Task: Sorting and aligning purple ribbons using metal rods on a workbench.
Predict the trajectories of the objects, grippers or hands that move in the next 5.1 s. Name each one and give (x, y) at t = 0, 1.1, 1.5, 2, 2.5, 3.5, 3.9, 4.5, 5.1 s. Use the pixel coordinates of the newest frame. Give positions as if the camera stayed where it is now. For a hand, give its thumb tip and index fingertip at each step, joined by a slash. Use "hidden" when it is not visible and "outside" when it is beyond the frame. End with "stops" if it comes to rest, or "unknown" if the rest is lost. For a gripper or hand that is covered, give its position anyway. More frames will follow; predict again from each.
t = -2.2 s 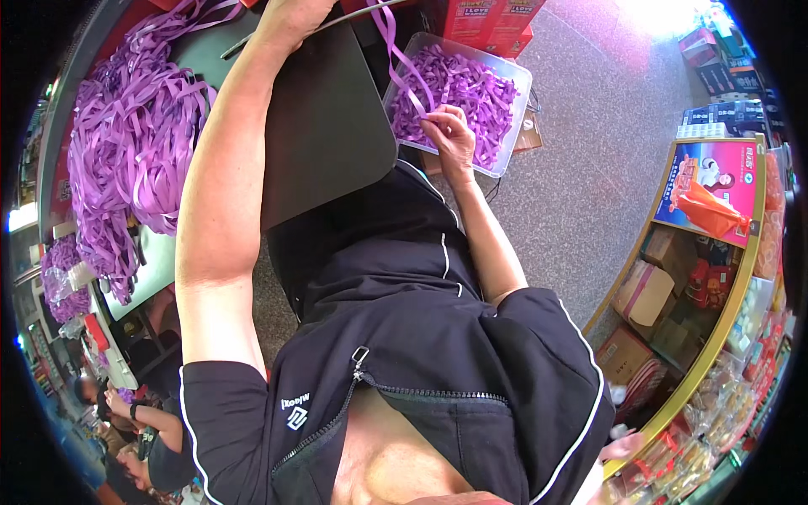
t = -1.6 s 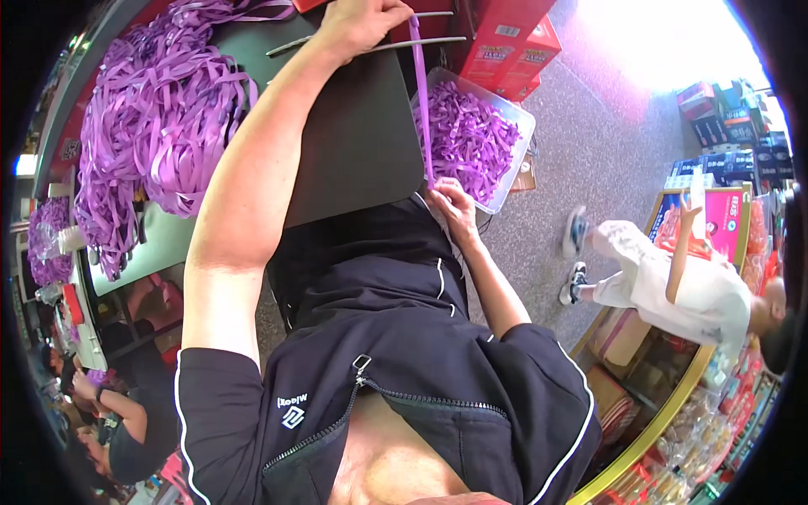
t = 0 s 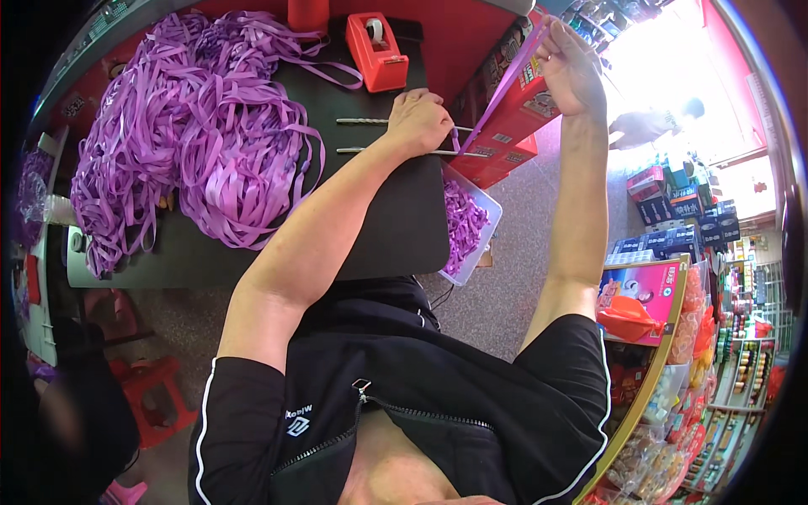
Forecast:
purple ribbon strip: (500, 88) (446, 147) (448, 166) (460, 180) (461, 163) (450, 142) (452, 146) stops
left hand: (448, 123)/(445, 124) (433, 129)/(440, 121) (438, 129)/(450, 126) (441, 128)/(453, 125) (434, 129)/(446, 123) (437, 127)/(449, 119) (435, 130)/(448, 122) (469, 138)/(458, 142) (449, 107)/(461, 122)
right hand: (561, 28)/(543, 18) (420, 135)/(413, 134) (444, 230)/(444, 224) (474, 248)/(468, 245) (500, 206)/(491, 202) (456, 111)/(437, 121) (467, 170)/(447, 170) (478, 134)/(458, 159) (507, 102)/(489, 107)

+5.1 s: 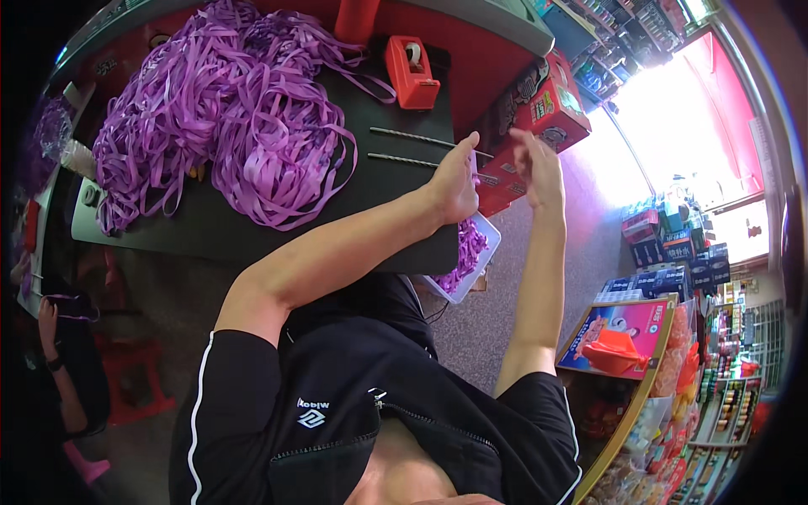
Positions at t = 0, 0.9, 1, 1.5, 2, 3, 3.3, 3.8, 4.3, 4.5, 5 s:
small piece of clear tape: hidden hidden hidden (435, 82) (431, 80) (462, 107) (487, 144) (493, 150) (495, 157) (495, 161) hidden
left hand: (474, 131)/(479, 146) (474, 131)/(497, 139) (474, 129)/(499, 136) (473, 134)/(498, 140) (469, 131)/(495, 141) (468, 132)/(485, 142) (481, 141)/(480, 142) (492, 155)/(486, 154) (485, 149)/(485, 152) (488, 149)/(494, 157) (493, 161)/(494, 161)
right hand: (523, 133)/(506, 136) (444, 74)/(447, 83) (443, 80)/(444, 92) (438, 88)/(436, 99) (438, 87)/(432, 97) (475, 108)/(462, 117) (509, 136)/(495, 152) (510, 154)/(500, 160) (512, 164)/(497, 169) (513, 169)/(497, 176) (516, 172)/(498, 175)

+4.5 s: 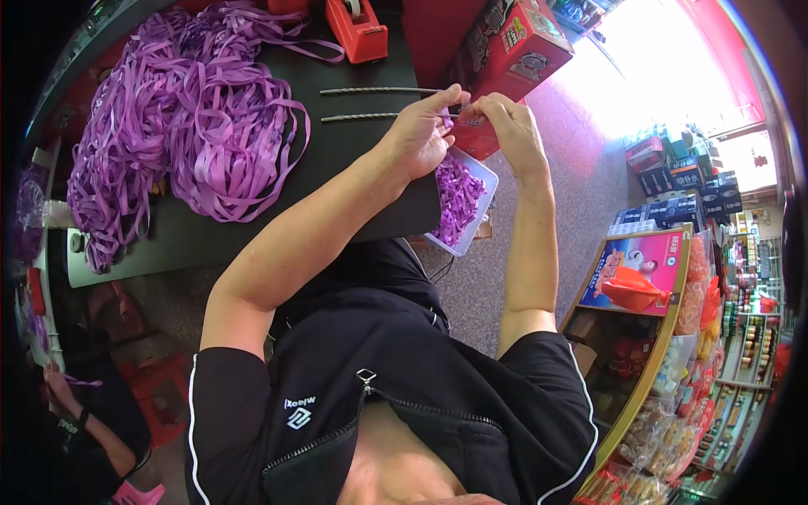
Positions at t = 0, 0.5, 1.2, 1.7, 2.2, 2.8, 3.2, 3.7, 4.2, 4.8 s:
small piece of clear tape: (465, 98) hidden hidden (457, 96) (441, 99) (450, 102) (456, 105) hidden hidden (451, 108)
left hand: (453, 87)/(465, 94) (462, 98)/(465, 99) (459, 96)/(461, 97) (431, 84)/(446, 84) (426, 83)/(443, 83) (425, 83)/(443, 84) (428, 81)/(443, 82) (420, 83)/(432, 87) (420, 82)/(435, 86) (419, 82)/(439, 89)
right hand: (485, 103)/(471, 114) (492, 106)/(473, 114) (484, 117)/(486, 99) (474, 95)/(469, 96) (442, 101)/(449, 102) (441, 107)/(456, 105) (464, 89)/(465, 101) (433, 114)/(419, 106) (448, 108)/(434, 105) (477, 101)/(462, 114)

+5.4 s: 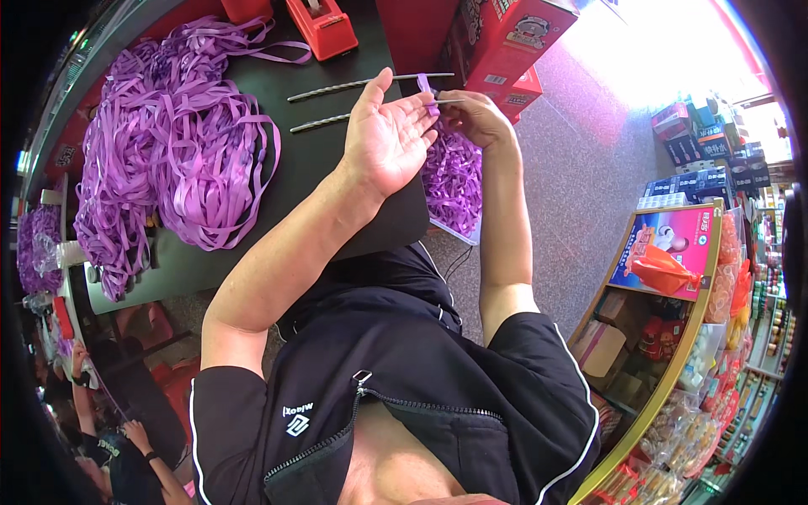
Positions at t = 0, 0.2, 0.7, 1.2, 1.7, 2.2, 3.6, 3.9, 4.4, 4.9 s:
left hand: (384, 72)/(437, 96) (382, 73)/(435, 93) (379, 74)/(418, 91) (381, 71)/(418, 88) (390, 70)/(430, 85) (387, 69)/(426, 87) (416, 118)/(411, 109) (401, 124)/(396, 107) (404, 127)/(401, 108) (406, 128)/(403, 108)
right hand: (446, 96)/(438, 96) (418, 100)/(409, 98) (417, 91)/(409, 95) (430, 85)/(447, 92) (426, 84)/(432, 80) (440, 89)/(443, 90) (424, 70)/(423, 66) (419, 74)/(417, 73) (434, 104)/(434, 114) (459, 71)/(458, 77)

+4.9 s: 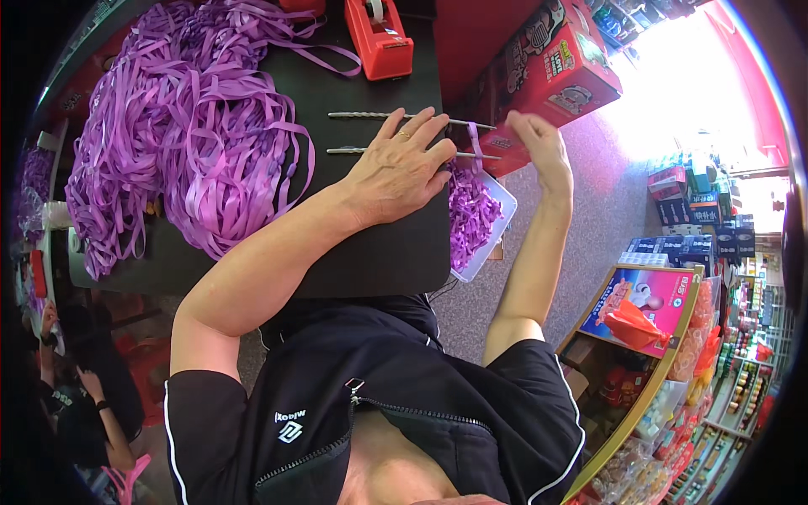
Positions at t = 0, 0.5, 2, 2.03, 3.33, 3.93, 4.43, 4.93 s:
purple ribbon strip: (476, 144) (524, 153) (558, 283) (569, 290) (504, 147) (472, 150) (461, 146) (456, 146)
left hand: (443, 173)/(445, 153) (446, 174)/(448, 154) (525, 274)/(559, 235) (533, 282)/(565, 241) (504, 113)/(505, 108) (472, 112)/(471, 104) (457, 115)/(452, 108) (457, 115)/(453, 109)
right hand: (501, 123)/(496, 127) (525, 136)/(518, 129) (573, 260)/(568, 248) (589, 266)/(583, 252) (502, 131)/(499, 126) (476, 132)/(477, 127) (455, 132)/(455, 127) (461, 132)/(461, 112)

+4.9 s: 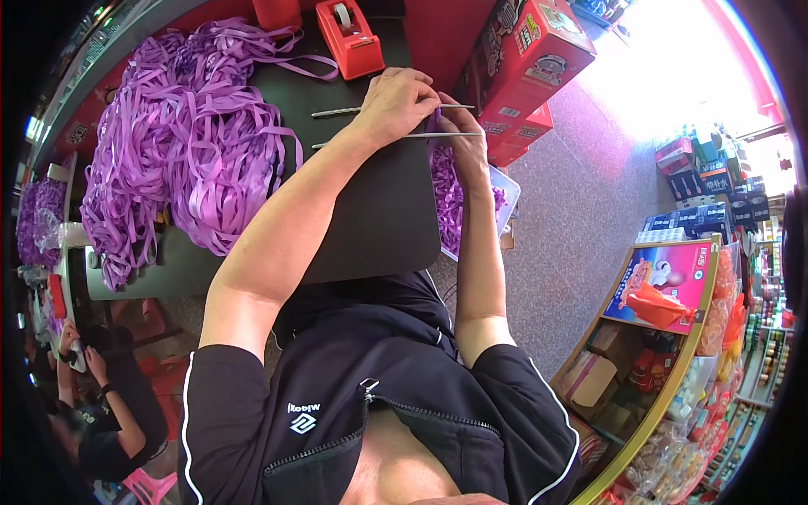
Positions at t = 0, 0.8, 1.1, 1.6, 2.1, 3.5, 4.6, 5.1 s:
purple ribbon strip: (436, 129) (435, 151) (434, 157) (444, 143) (433, 156) (427, 157) (420, 156) (428, 154)
right hand: (444, 119)/(442, 100) (435, 191)/(434, 185) (440, 202)/(439, 196) (472, 194)/(473, 181) (440, 207)/(438, 196) (441, 195)/(444, 195) (430, 203)/(428, 203) (432, 199)/(427, 196)

